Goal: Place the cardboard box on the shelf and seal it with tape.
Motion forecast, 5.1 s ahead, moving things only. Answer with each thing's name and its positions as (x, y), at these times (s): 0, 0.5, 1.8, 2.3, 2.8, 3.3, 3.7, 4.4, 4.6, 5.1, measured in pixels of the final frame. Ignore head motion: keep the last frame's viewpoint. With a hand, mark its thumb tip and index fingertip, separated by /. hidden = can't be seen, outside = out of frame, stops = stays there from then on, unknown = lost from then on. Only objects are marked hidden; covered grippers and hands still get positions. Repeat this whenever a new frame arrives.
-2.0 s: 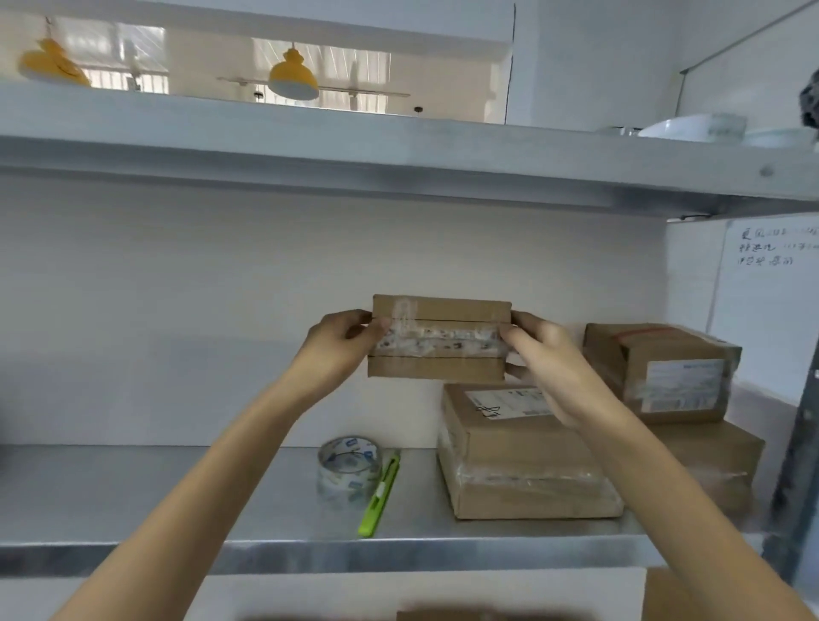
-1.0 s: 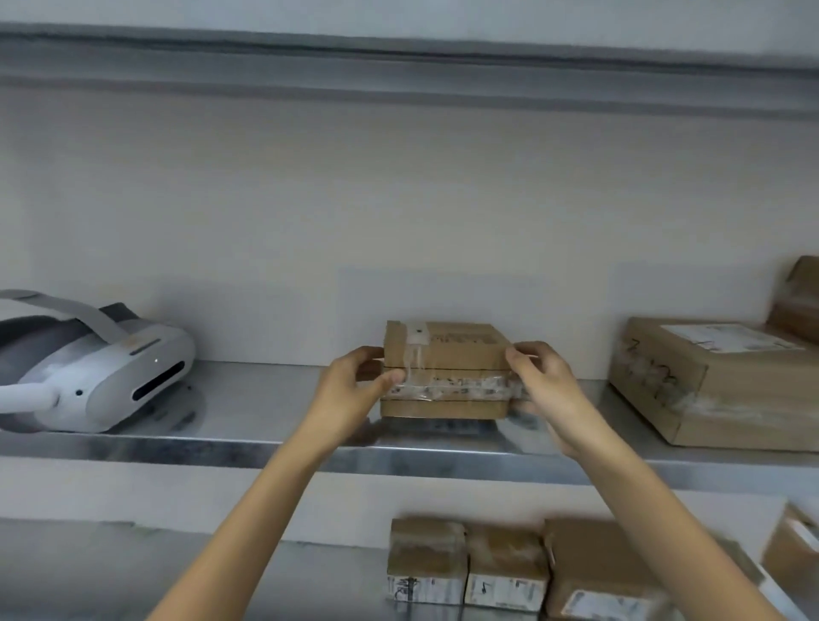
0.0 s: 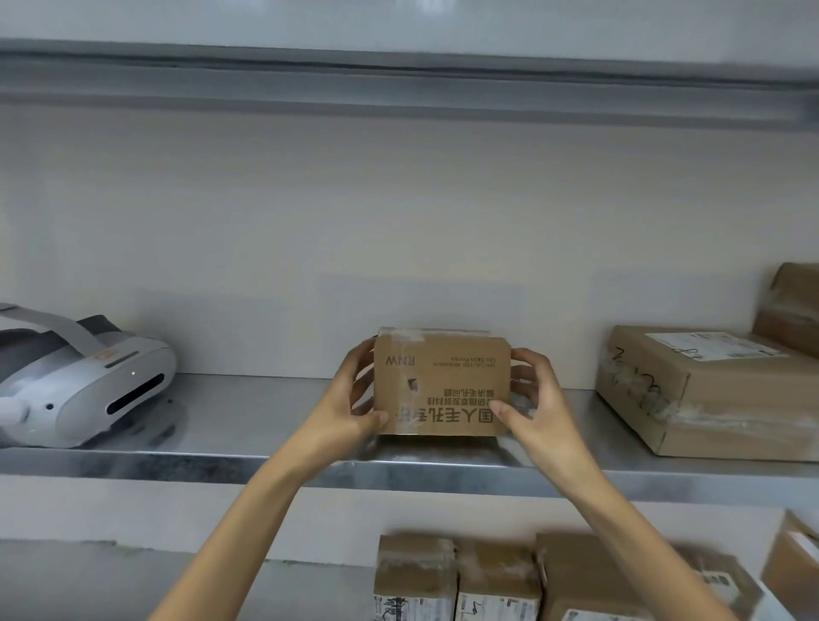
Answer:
small printed cardboard box: (443, 383) (444, 379) (442, 367) (448, 361) stops
roll of clear tape: (525, 404) (525, 404) (546, 373) (492, 379) (454, 408) (430, 383) (424, 381) (423, 394) (423, 399) (425, 409)
left hand: (386, 413)/(385, 343) (403, 410)/(367, 329) (413, 382)/(382, 315) (472, 362)/(466, 331) (445, 365)/(436, 351) (393, 274)/(379, 256) (398, 271)/(383, 253) (398, 314)/(396, 293) (402, 316)/(412, 300) (403, 315)/(415, 304)
right hand: (489, 403)/(504, 354) (561, 387)/(548, 373) (549, 386)/(545, 387) (495, 407)/(494, 410) (436, 438)/(444, 411) (427, 383)/(403, 419) (417, 364)/(394, 402) (416, 364)/(395, 397) (416, 369)/(395, 400) (415, 379)/(395, 409)

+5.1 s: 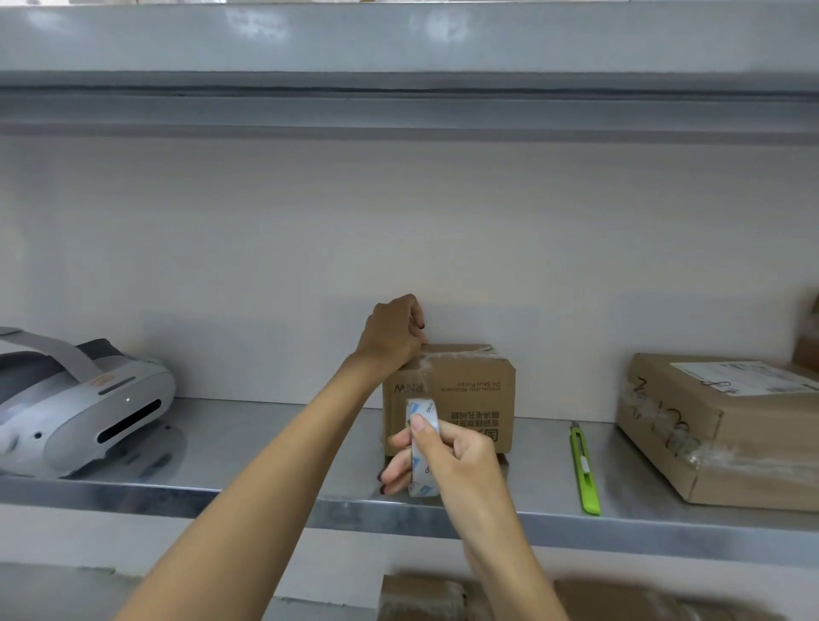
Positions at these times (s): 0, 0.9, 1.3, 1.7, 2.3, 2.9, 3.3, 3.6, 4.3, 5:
small printed cardboard box: (450, 398) (449, 400) (455, 402) (421, 434) (414, 454) (417, 444) (420, 444) (418, 445) (444, 434) (406, 439)
roll of clear tape: (424, 446) (427, 452) (450, 451) (466, 379) (429, 370) (539, 423) (538, 446) (535, 447) (491, 347) (414, 351)
left hand: (407, 340)/(419, 329) (421, 356)/(435, 353) (428, 368)/(433, 348) (397, 344)/(393, 383) (393, 376)/(412, 371) (386, 381)/(389, 366) (425, 395)/(427, 399) (407, 398)/(423, 356) (387, 412)/(389, 365) (409, 398)/(403, 360)
right hand: (413, 414)/(391, 446) (426, 426)/(399, 446) (454, 448)/(436, 450) (456, 359)/(445, 326) (397, 311)/(416, 346) (471, 395)/(513, 406) (468, 414)/(508, 433) (465, 411)/(504, 437) (422, 314)/(451, 345) (371, 295)/(415, 332)

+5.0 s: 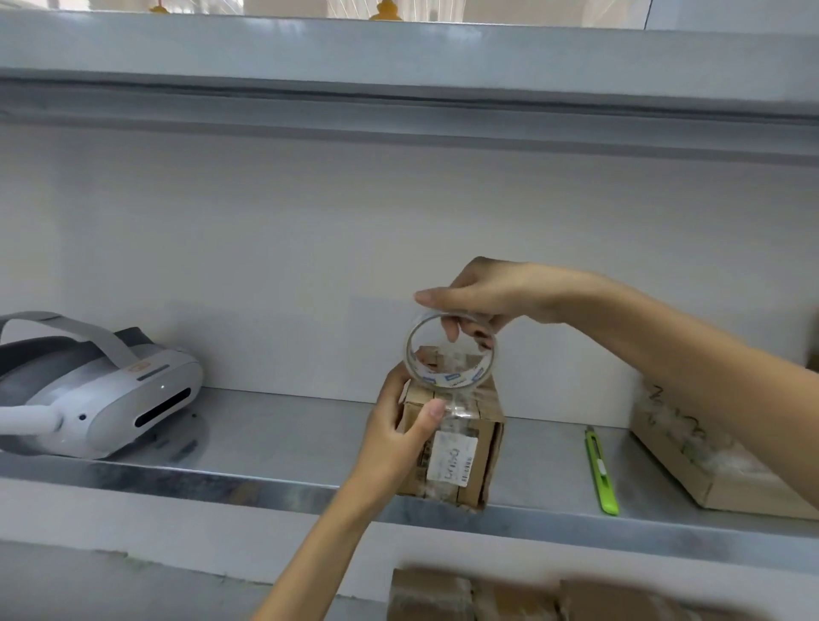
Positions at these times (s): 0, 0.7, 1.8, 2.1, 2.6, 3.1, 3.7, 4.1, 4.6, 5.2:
small printed cardboard box: (452, 433) (450, 423) (451, 418) (462, 431) (460, 433) (460, 429) (457, 418) (460, 429) (449, 423) (474, 421)
roll of clear tape: (449, 351) (542, 414) (522, 370) (484, 355) (519, 360) (559, 432) (551, 375) (468, 341) (538, 389) (558, 381)
left hand: (442, 396)/(435, 359) (440, 392)/(436, 366) (384, 392)/(397, 356) (443, 376)/(442, 340) (457, 420)/(446, 372) (460, 426)/(446, 381) (463, 398)/(447, 353) (474, 415)/(445, 340) (452, 411)/(439, 374) (466, 415)/(457, 375)
right hand: (410, 296)/(450, 333) (487, 391)/(534, 412) (510, 322)/(499, 365) (445, 300)/(460, 341) (467, 326)/(514, 351) (511, 406)/(556, 419) (548, 337)/(535, 376) (430, 292)/(439, 330) (496, 360)/(536, 384) (540, 337)/(529, 372)

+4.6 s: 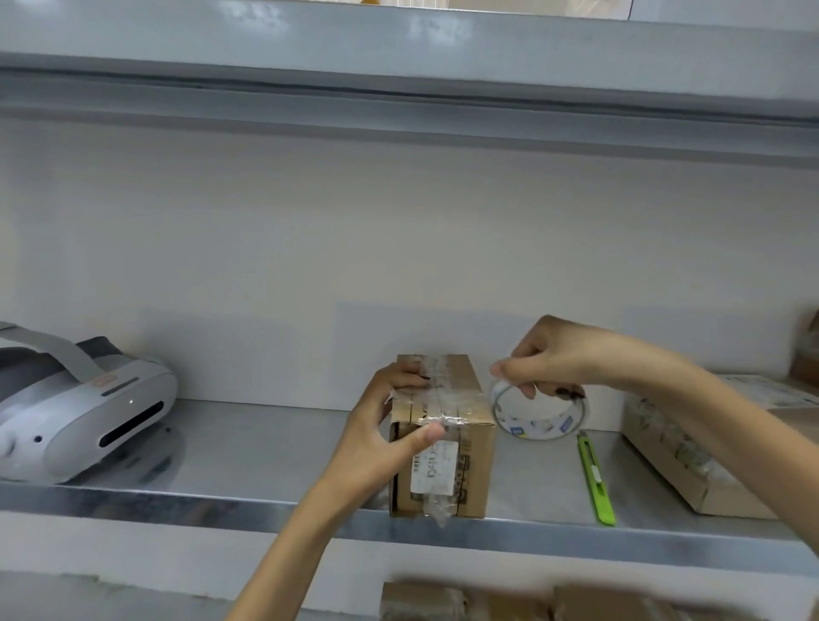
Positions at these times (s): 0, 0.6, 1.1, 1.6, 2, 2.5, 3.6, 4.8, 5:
small printed cardboard box: (442, 435) (480, 433) (500, 466) (492, 452) (503, 452) (507, 452) (471, 455) (480, 447) (481, 446)
roll of clear tape: (539, 403) (561, 395) (495, 384) (542, 401) (538, 406) (513, 403) stops
green utility knife: (595, 479) (595, 479) (595, 479) (595, 479) (595, 479) (599, 480) (520, 351) (570, 343) (616, 397)
left hand: (444, 423)/(430, 382) (459, 427)/(448, 384) (494, 437)/(471, 366) (480, 441)/(460, 382) (478, 449)/(459, 388) (469, 449)/(456, 394) (463, 445)/(442, 402) (458, 444)/(437, 395) (455, 443)/(436, 382)
right hand: (489, 367)/(531, 392) (535, 343)/(523, 380) (460, 340)/(474, 367) (506, 391)/(530, 405) (506, 417)/(519, 403) (609, 482)/(569, 452) (486, 336)/(484, 372) (526, 313)/(508, 333) (572, 369)/(566, 370)

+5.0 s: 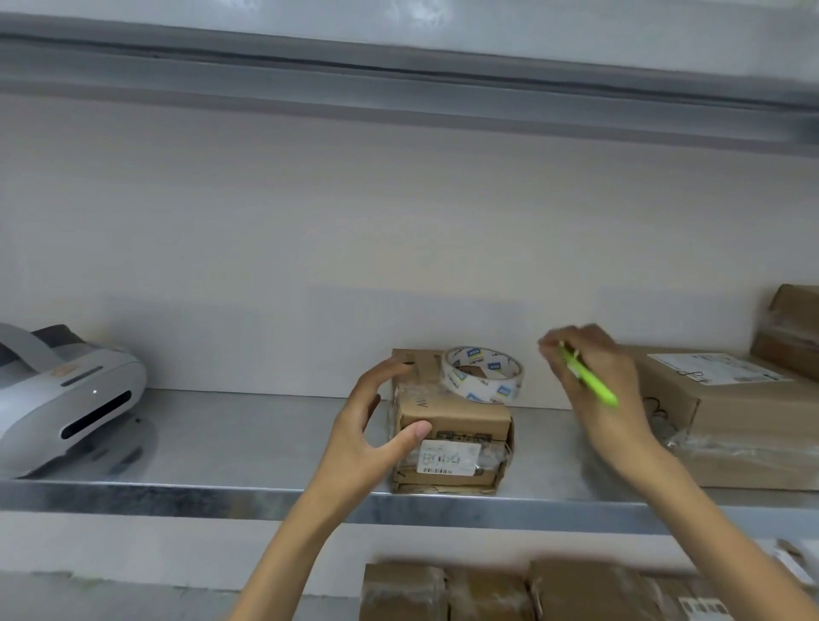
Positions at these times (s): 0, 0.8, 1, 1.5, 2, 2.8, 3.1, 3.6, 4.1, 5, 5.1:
small printed cardboard box: (450, 423) (461, 425) (461, 426) (457, 417) (512, 451) (512, 451) (512, 451) (512, 451) (456, 420) (466, 409) (454, 419)
roll of clear tape: (482, 375) (486, 372) (463, 377) (494, 371) (544, 387) (597, 394) (597, 384) (576, 401) (577, 422) (578, 442) (578, 442)
green utility knife: (587, 375) (520, 459) stops
left hand: (431, 423)/(412, 364) (434, 420)/(409, 360) (433, 419)/(411, 376) (428, 419)/(408, 385) (470, 372)/(462, 348) (519, 376)/(518, 379) (485, 400)/(467, 370) (539, 387)/(513, 388) (407, 376)/(408, 354) (413, 400)/(430, 389) (405, 416)/(394, 382)
right hand: (546, 349)/(540, 350) (448, 362)/(447, 342) (415, 383)/(427, 379) (467, 353)/(468, 366) (515, 367)/(518, 379) (535, 405)/(537, 347) (527, 411)/(522, 396) (530, 395)/(525, 389) (533, 424)/(535, 415) (459, 404)/(479, 352) (422, 428)/(432, 363)

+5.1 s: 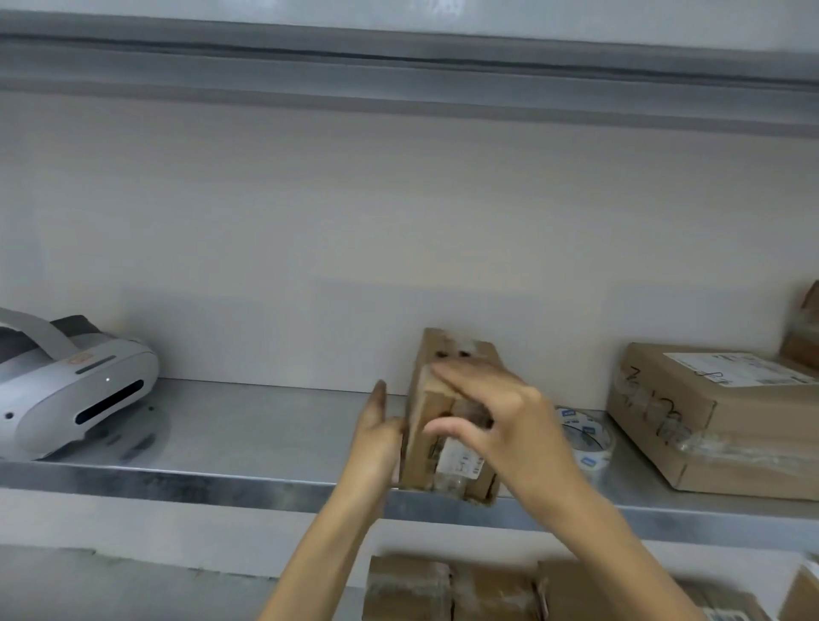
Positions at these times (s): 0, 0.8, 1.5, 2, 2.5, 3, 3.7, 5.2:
small printed cardboard box: (450, 415) (434, 415) (445, 427) (444, 422) (445, 422) (429, 439) outside (414, 558)
left hand: (407, 411)/(398, 377) (387, 378)/(417, 348) (400, 386)/(420, 357) (394, 391)/(424, 372) (395, 366)/(425, 369) (359, 375)/(381, 393) outside (370, 536)/(354, 522)
right hand: (418, 423)/(431, 358) (452, 404)/(467, 348) (447, 406)/(431, 408) (472, 407)/(482, 355) (435, 402)/(446, 363) (505, 409)/(519, 357) outside (453, 554)/(453, 524)

